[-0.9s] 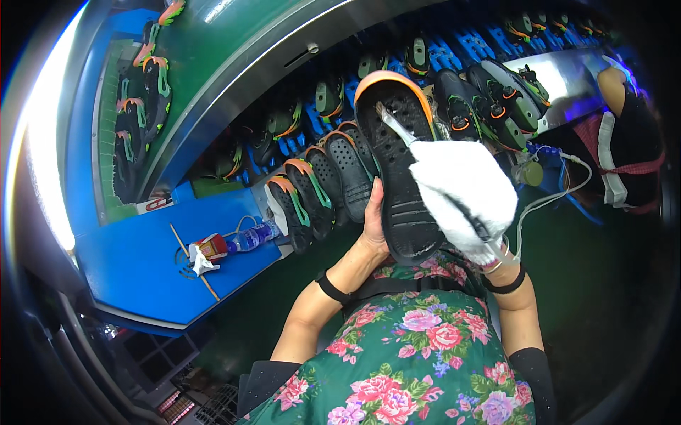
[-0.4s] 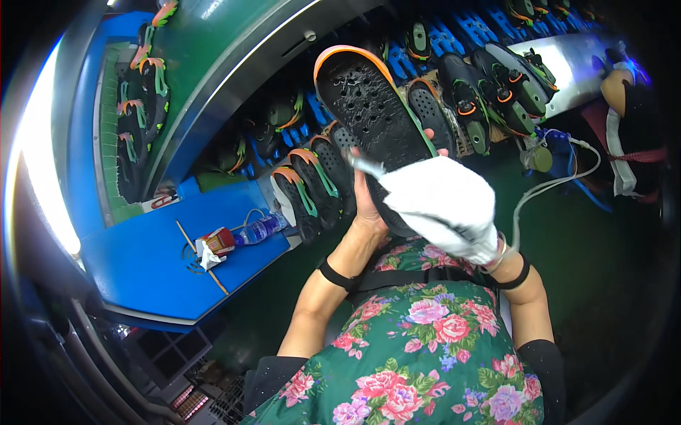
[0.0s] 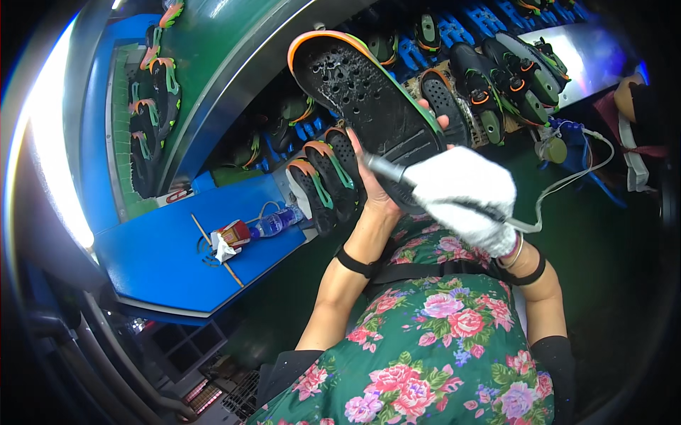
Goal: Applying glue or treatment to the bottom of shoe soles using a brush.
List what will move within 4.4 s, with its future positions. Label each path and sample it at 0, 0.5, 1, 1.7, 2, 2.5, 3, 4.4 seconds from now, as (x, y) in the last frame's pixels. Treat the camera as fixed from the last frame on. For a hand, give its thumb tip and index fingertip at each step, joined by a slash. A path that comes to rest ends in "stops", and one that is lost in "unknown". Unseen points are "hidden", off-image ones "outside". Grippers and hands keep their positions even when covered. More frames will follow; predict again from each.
black shoe sole with orange and green trim: (372, 112) (370, 113) (390, 114) (423, 118) (406, 117) (407, 148) (190, 91) hidden
glue brush with feed tube: (405, 175) (405, 193) (406, 211) (401, 225) (400, 218) (419, 113) (443, 155) (550, 146)
left hand: (338, 130)/(410, 96) (329, 125)/(398, 90) (324, 127)/(418, 107) (361, 120)/(401, 118) (347, 109)/(404, 102) (365, 149)/(420, 143) (157, 146)/(203, 71) outside
right hand: (428, 195)/(419, 188) (426, 227)/(414, 219) (431, 230)/(422, 224) (425, 253)/(412, 247) (423, 230)/(412, 223) (435, 147)/(421, 136) (461, 160)/(453, 142) (558, 153)/(555, 141)

